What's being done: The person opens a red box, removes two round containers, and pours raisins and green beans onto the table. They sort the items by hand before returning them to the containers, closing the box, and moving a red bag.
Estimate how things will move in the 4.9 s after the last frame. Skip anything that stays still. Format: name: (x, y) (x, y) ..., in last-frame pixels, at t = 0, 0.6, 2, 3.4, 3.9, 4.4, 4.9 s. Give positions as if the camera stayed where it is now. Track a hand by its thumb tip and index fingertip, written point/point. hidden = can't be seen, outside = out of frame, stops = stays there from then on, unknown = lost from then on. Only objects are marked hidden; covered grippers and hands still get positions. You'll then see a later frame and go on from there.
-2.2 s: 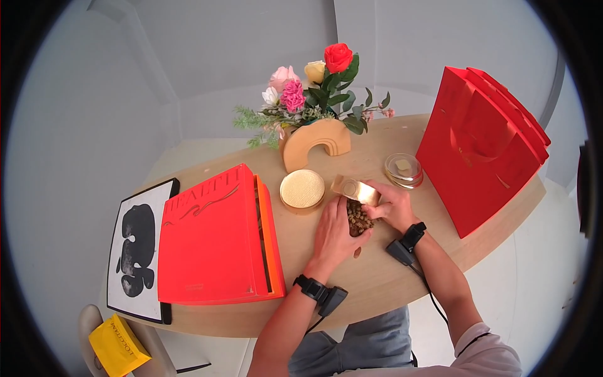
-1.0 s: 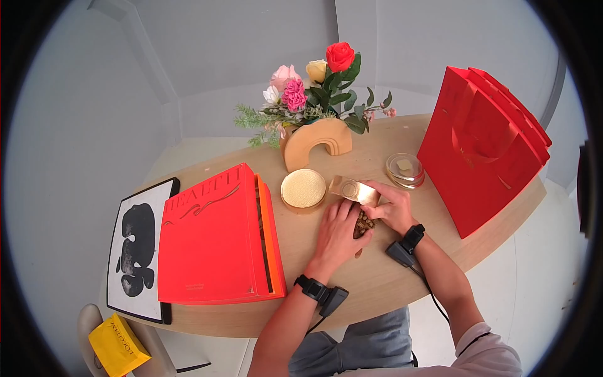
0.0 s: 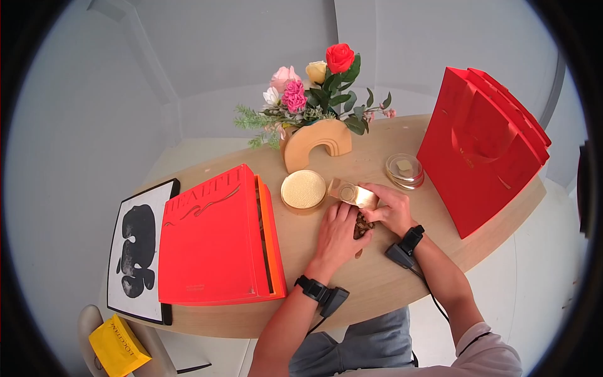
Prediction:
round gold container with white lining: (352, 193) (353, 193) (368, 174) (359, 172) (352, 170) stops
left hand: (369, 231)/(357, 208) (369, 232)/(358, 208) (368, 231)/(351, 197) (371, 229)/(352, 197) (373, 230)/(356, 199) (379, 248)/(356, 201) (374, 238)/(356, 200)
right hand: (362, 211)/(363, 184) (363, 211)/(364, 184) (386, 169)/(389, 164) (362, 189)/(382, 165) (369, 184)/(379, 172) (367, 191)/(362, 189) (356, 201)/(350, 196)

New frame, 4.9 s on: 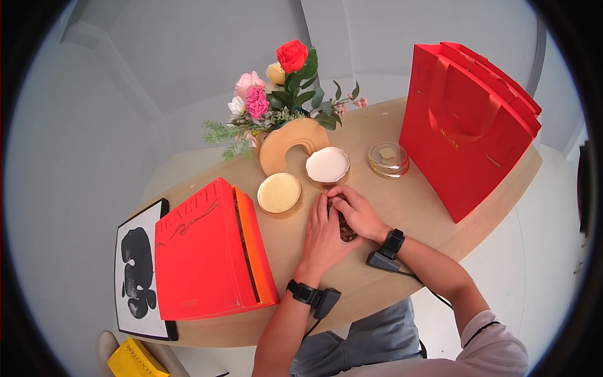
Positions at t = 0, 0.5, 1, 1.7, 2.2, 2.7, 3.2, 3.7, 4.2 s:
right hand: (336, 200)/(330, 195) (340, 196)/(334, 190) outside outside unknown

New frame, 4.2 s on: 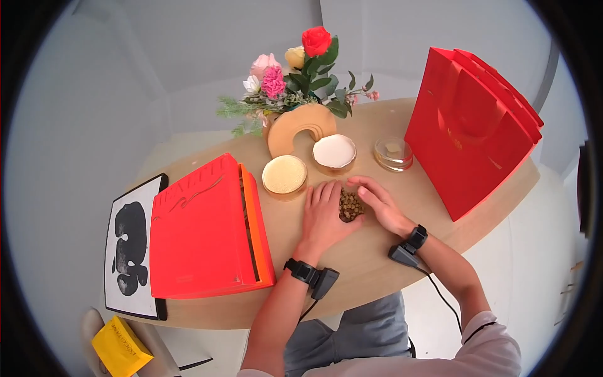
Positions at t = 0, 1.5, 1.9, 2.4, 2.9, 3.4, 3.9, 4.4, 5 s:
pile of raisins and green beans: (351, 205) (347, 210) (345, 207) (339, 213) (337, 213) (338, 216) (339, 219) (335, 211) (335, 208)
left hand: (361, 217)/(341, 181) (356, 218)/(348, 189) (351, 219)/(342, 189) (338, 202)/(331, 183) (333, 191)/(318, 176) (344, 191)/(323, 172) (332, 189)/(320, 176) (323, 186)/(320, 180) (352, 217)/(332, 183)
right hand: (360, 187)/(349, 180) (346, 186)/(341, 177) (339, 230)/(336, 181) (337, 248)/(325, 183) (328, 245)/(321, 181) (328, 239)/(317, 194) (330, 233)/(323, 194) (328, 225)/(326, 200) (331, 219)/(327, 200)

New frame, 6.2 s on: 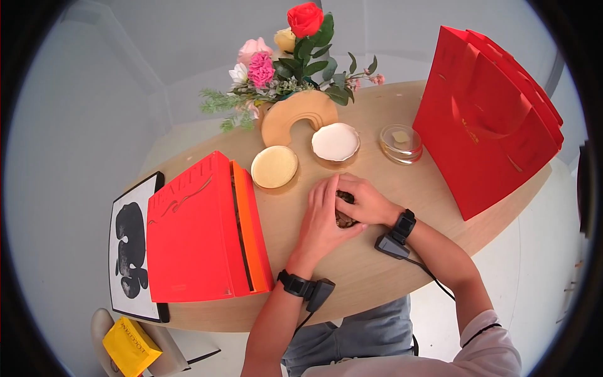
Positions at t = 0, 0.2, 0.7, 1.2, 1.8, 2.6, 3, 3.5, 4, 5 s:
pile of raisins and green beans: (345, 211) (346, 214) (349, 207) (353, 211) (342, 214) (335, 204) (339, 199) (346, 208) (347, 201) (341, 197)
left hand: (362, 224)/(336, 174) (362, 226)/(336, 177) (363, 225)/(329, 182) (367, 220)/(347, 182) (343, 207)/(339, 189) (336, 205)/(337, 188) (346, 219)/(336, 183) (361, 228)/(339, 179) (359, 221)/(333, 173) (332, 202)/(330, 178)
right hand: (335, 200)/(328, 190) (337, 197)/(328, 189) (349, 174)/(338, 161) (345, 177)/(331, 169) (337, 247)/(323, 182) (331, 221)/(325, 171) (334, 210)/(332, 171) (340, 196)/(335, 175) (344, 199)/(337, 171) (349, 211)/(336, 173)

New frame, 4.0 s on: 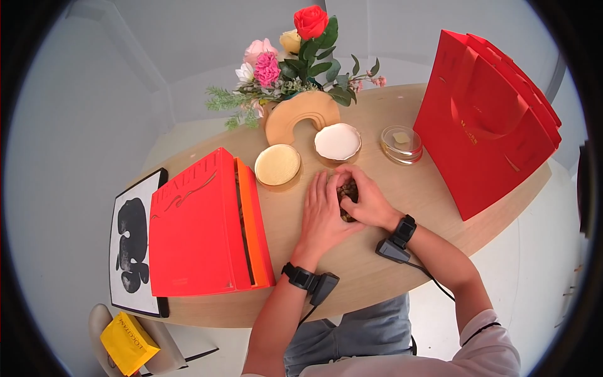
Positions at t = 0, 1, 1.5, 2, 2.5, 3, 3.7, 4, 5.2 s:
pile of raisins and green beans: (348, 199) (342, 195) (340, 199) (342, 204) (347, 198) (339, 197) (344, 205) (345, 203) (353, 211)
left hand: (360, 219)/(335, 172) (333, 200)/(332, 176) (323, 196)/(329, 180) (352, 215)/(332, 177) (348, 211)/(331, 181) (331, 201)/(330, 182) (325, 208)/(331, 184) (329, 211)/(333, 186) (366, 225)/(346, 177)
right hand: (345, 197)/(339, 170) (350, 209)/(338, 171) (344, 203)/(337, 179) (354, 188)/(345, 168) (355, 209)/(340, 174) (345, 200)/(335, 178) (358, 194)/(343, 180) (359, 193)/(346, 172) (348, 182)/(343, 163)

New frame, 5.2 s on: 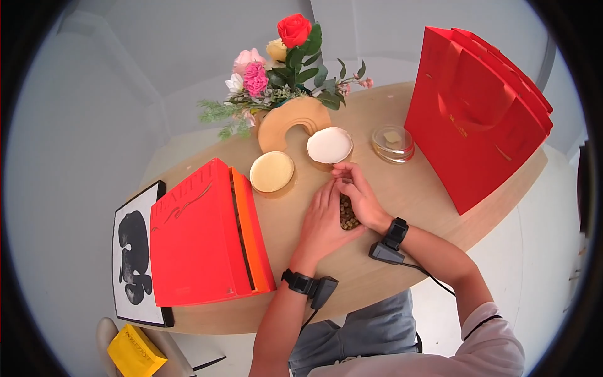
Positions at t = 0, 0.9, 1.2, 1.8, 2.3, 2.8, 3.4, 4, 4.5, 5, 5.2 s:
pile of raisins and green beans: (348, 213) (349, 209) (350, 209) (346, 206) (336, 209) (334, 211) (333, 213) (335, 201) (344, 203) (344, 200) (345, 197)
left hand: (362, 225)/(339, 179) (358, 213)/(347, 195) (357, 212)/(350, 190) (353, 211)/(351, 193) (326, 199)/(328, 183) (319, 190)/(319, 171) (313, 188)/(315, 172) (342, 211)/(323, 174) (354, 221)/(329, 174) (357, 218)/(326, 171) (359, 214)/(329, 169)
right hand: (341, 185)/(335, 166) (354, 171)/(344, 164) (351, 177)/(341, 168) (351, 191)/(337, 172) (344, 233)/(327, 177) (330, 241)/(319, 178) (331, 232)/(319, 183) (334, 217)/(327, 180) (335, 201)/(333, 182) (340, 192)/(336, 176) (343, 190)/(341, 170)

